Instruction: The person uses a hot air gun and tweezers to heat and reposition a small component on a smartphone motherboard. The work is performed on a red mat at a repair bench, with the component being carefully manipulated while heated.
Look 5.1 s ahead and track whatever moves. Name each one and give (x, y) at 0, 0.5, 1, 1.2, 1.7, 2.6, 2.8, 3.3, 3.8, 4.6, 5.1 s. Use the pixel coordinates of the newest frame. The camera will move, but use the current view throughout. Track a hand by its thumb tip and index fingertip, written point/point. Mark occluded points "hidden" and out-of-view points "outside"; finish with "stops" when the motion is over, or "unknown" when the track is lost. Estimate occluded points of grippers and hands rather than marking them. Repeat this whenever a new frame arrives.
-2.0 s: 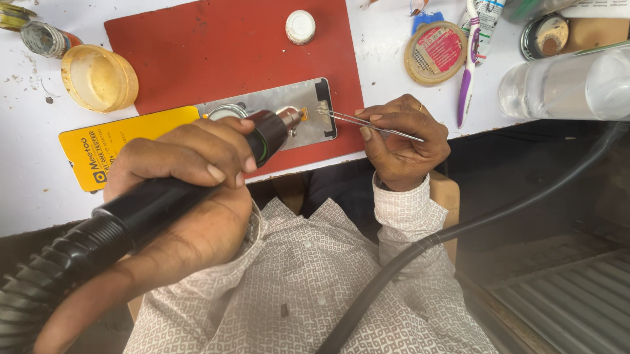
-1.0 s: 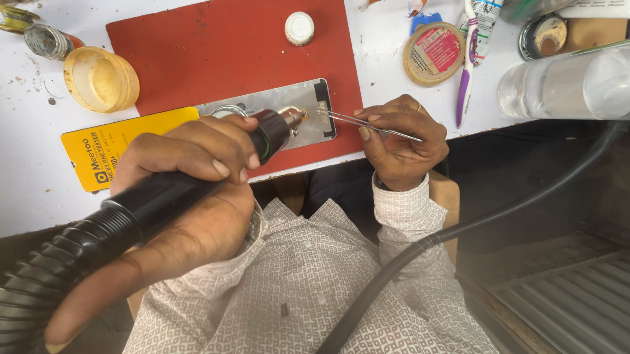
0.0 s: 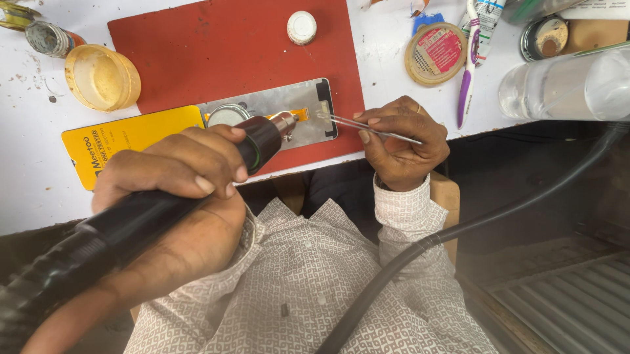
black hot air gun with hose: (169, 199) (167, 202) (159, 191) (163, 189) (165, 191) (178, 196) (176, 186) (179, 187) (182, 187) (187, 197) (189, 197)
left hand: (53, 326)/(192, 189) (51, 328)/(191, 193) (58, 310)/(177, 180) (58, 306)/(183, 176) (58, 312)/(187, 177) (63, 314)/(199, 188) (67, 309)/(198, 175) (72, 308)/(201, 177) (76, 305)/(204, 176) (71, 311)/(207, 185) (75, 311)/(208, 188)
right hand: (362, 126)/(372, 120) (360, 125)/(373, 121) (359, 123)/(370, 117) (360, 123)/(370, 117) (360, 124)/(373, 118) (365, 124)/(379, 121) (369, 123)/(385, 120) stops

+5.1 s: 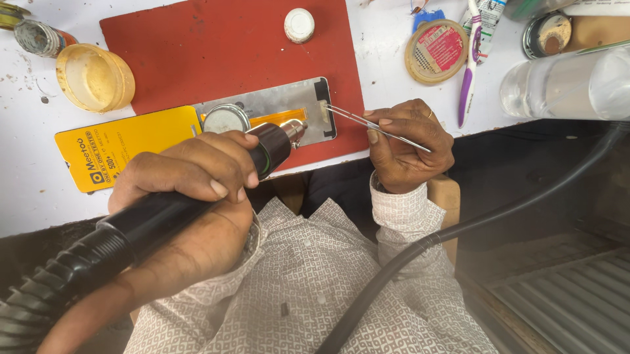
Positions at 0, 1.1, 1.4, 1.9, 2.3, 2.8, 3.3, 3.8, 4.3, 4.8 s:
black hot air gun with hose: (184, 203) (184, 197) (184, 192) (186, 189) (182, 202) (185, 203) (186, 198) (185, 191) (162, 210) (150, 209)
left hand: (67, 323)/(204, 194) (65, 324)/(204, 188) (71, 319)/(205, 183) (75, 315)/(205, 177) (66, 325)/(203, 192) (67, 324)/(208, 191) (71, 322)/(208, 188) (68, 325)/(205, 178) (51, 338)/(184, 197) (44, 336)/(169, 199)

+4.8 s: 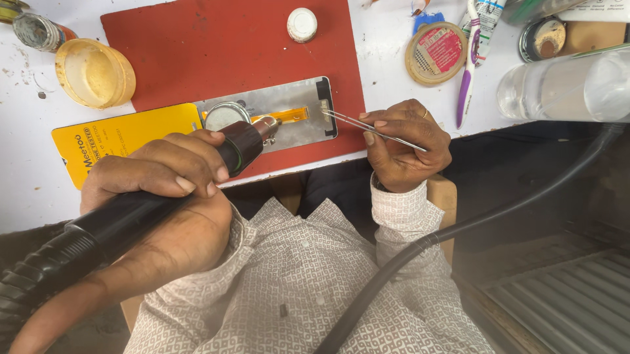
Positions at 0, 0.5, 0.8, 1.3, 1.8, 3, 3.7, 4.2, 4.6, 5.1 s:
black hot air gun with hose: (155, 202) (164, 199) (164, 199) (181, 193) (187, 182) (188, 189) (184, 196) (199, 190) (231, 187) (216, 188)
left hand: (46, 328)/(175, 191) (53, 317)/(185, 187) (53, 319)/(186, 188) (71, 316)/(204, 180) (81, 308)/(209, 170) (74, 308)/(209, 178) (67, 309)/(206, 184) (106, 316)/(225, 177) (200, 242)/(261, 162) (145, 299)/(240, 171)

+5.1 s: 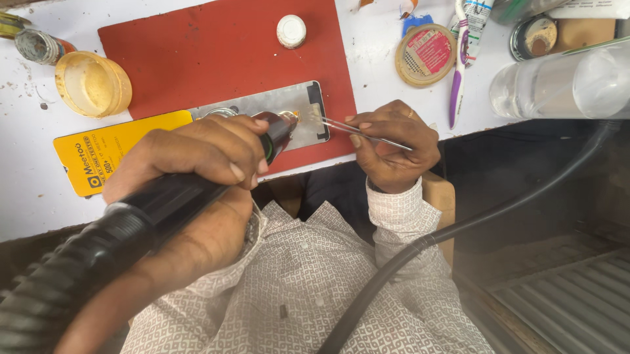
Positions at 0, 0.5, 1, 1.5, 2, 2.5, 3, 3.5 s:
black hot air gun with hose: (192, 187) (184, 189) (180, 190) (179, 193) (180, 205) outside outside outside
metal tweezers: (361, 134) (346, 130) (346, 129) (346, 131) (366, 130) (386, 228) outside outside
left hand: (116, 294)/(220, 171) (80, 323)/(215, 179) (85, 309)/(212, 178) (67, 328)/(210, 182) outside/(209, 191) outside unknown
right hand: (352, 130)/(363, 125) (340, 130)/(349, 122) (341, 129)/(346, 120) (339, 130)/(346, 122) (358, 129)/(372, 123) (380, 231)/(392, 228) outside outside

